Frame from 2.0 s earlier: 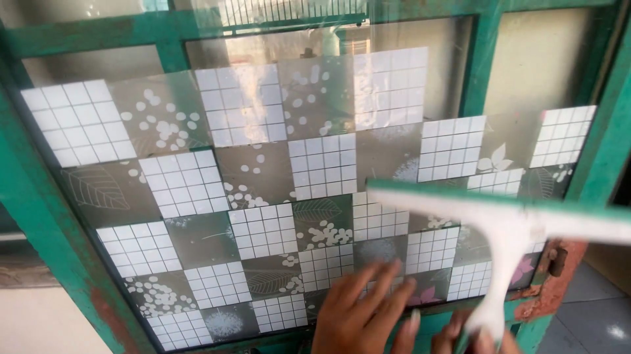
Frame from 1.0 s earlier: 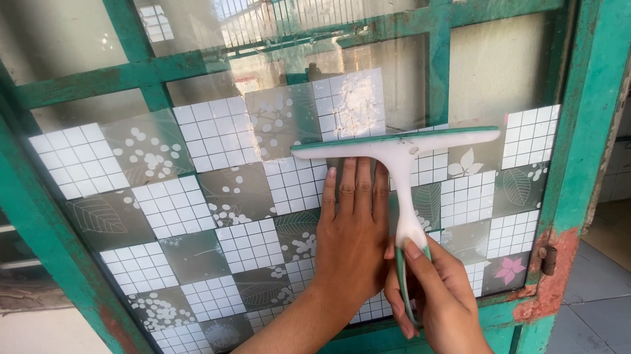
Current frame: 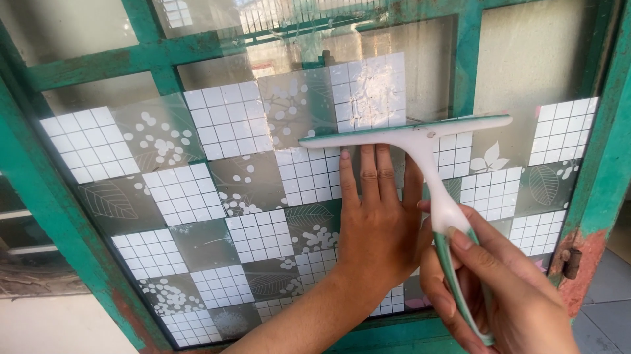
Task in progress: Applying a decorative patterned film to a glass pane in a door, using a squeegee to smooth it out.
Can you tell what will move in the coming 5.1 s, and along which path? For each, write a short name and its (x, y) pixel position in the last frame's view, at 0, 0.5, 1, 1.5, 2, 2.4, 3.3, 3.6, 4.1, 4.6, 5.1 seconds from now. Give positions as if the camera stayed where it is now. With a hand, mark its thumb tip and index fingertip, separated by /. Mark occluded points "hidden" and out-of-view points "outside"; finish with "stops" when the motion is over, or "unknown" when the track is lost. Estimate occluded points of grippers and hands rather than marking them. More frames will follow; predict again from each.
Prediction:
white and green squeegee: (427, 162) (426, 156) (440, 156) (444, 154) (438, 155) (437, 152) (472, 102) (535, 109) (526, 116) (466, 136) (430, 154)
left hand: (438, 202)/(412, 147) (453, 213)/(418, 150) (457, 203)/(419, 167) (468, 205)/(430, 163) (452, 214)/(424, 164) (448, 208)/(421, 165) (466, 206)/(421, 182) (456, 212)/(420, 157) (438, 211)/(422, 142) (447, 213)/(426, 154) (447, 214)/(424, 157)
right hand: (451, 232)/(412, 206) (447, 215)/(411, 195) (479, 195)/(465, 222) (464, 187)/(429, 192) (462, 203)/(423, 193) (462, 207)/(423, 194) (494, 153)/(453, 143) (552, 160)/(510, 148) (540, 170)/(501, 164) (486, 197)/(449, 194) (440, 213)/(406, 211)

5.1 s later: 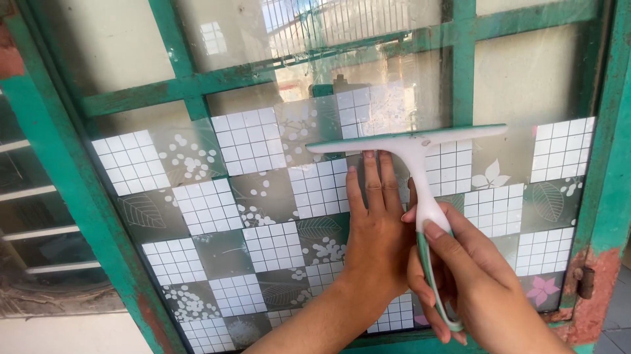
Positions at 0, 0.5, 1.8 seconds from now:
white and green squeegee: (417, 169) (411, 153) (416, 114)
left hand: (438, 227)/(415, 173) (436, 242)/(419, 178) (445, 248)/(418, 171)
right hand: (427, 223)/(396, 222) (423, 202)/(396, 208) (427, 162)/(403, 189)

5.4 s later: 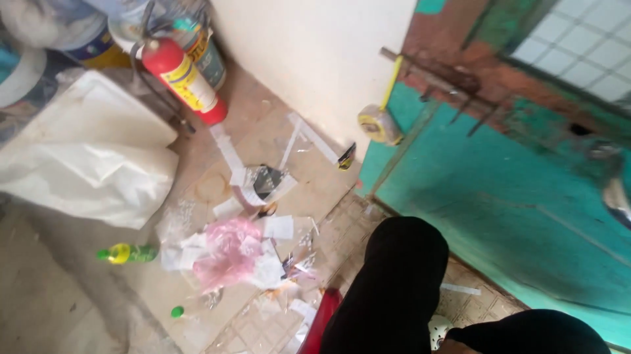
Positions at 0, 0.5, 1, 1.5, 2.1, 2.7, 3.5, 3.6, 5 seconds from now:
white and green squeegee: hidden hidden hidden (487, 329) (484, 317) (476, 353) outside outside (443, 314)

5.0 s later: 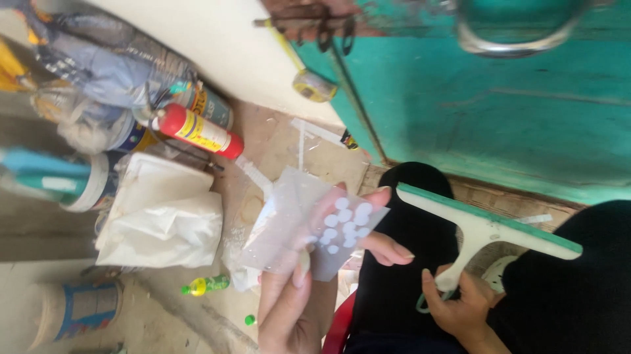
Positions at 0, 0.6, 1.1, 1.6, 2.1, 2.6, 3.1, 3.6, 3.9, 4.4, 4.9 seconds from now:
white and green squeegee: (467, 251) outside outside outside (570, 26) (528, 88) (472, 53) hidden hidden hidden hidden
small film piece with white dots: (315, 224) (420, 187) (492, 211) (483, 203) (499, 209) (505, 209) (501, 218) (523, 217) (535, 220) outside outside
left hand: (306, 264)/(345, 192) (423, 199)/(448, 180) (491, 206)/(511, 215) (481, 205)/(501, 208) (497, 205)/(516, 214) (504, 206)/(525, 213) (504, 217)/(519, 221) (525, 217)/(534, 224) (538, 219)/(547, 222) outside outside
right hand: (427, 270)/(439, 275) outside outside unknown

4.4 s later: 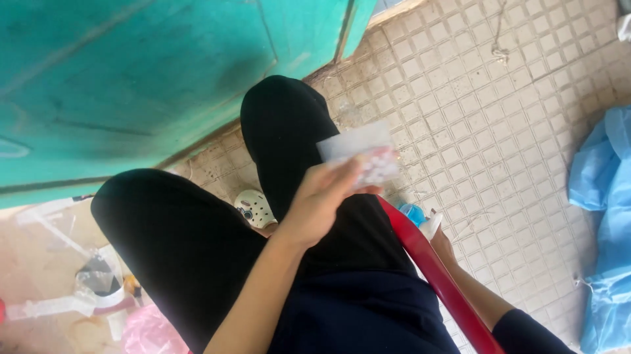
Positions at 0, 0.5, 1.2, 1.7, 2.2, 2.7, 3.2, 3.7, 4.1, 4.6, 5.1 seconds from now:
small film piece with white dots: (359, 154) (363, 157) (351, 152) (381, 144) (371, 147) (368, 147) (362, 147) stops
blue spray bottle with white trigger: (420, 219) (417, 210) (413, 220) (420, 222) (410, 213) (405, 221) (399, 224) (399, 226) (398, 225) (404, 224) (412, 221)
left hand: (362, 159)/(381, 155) (368, 163)/(381, 170) (326, 138)/(359, 123) (342, 119)/(392, 115) (331, 122)/(385, 120) (333, 121)/(386, 120) (323, 122)/(376, 121) (326, 123)/(378, 122) (327, 123)/(376, 121) (330, 121)/(375, 119) (328, 126)/(378, 121)
right hand: (417, 241)/(438, 206) (411, 204)/(425, 193) (407, 218)/(403, 212) (414, 214)/(408, 218) (400, 211)/(410, 195) (405, 212)/(407, 214) (398, 213)/(402, 214) (395, 215)/(403, 228) (394, 212)/(398, 225) (402, 206)/(410, 225) (411, 203)/(410, 212)

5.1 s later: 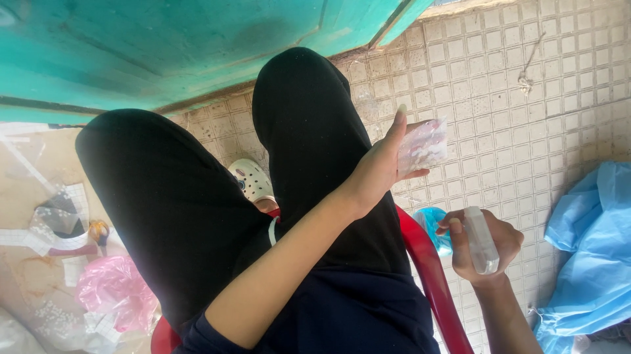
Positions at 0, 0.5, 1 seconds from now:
right hand: (452, 214)/(445, 223) (448, 219)/(442, 221) (438, 223)/(434, 222)

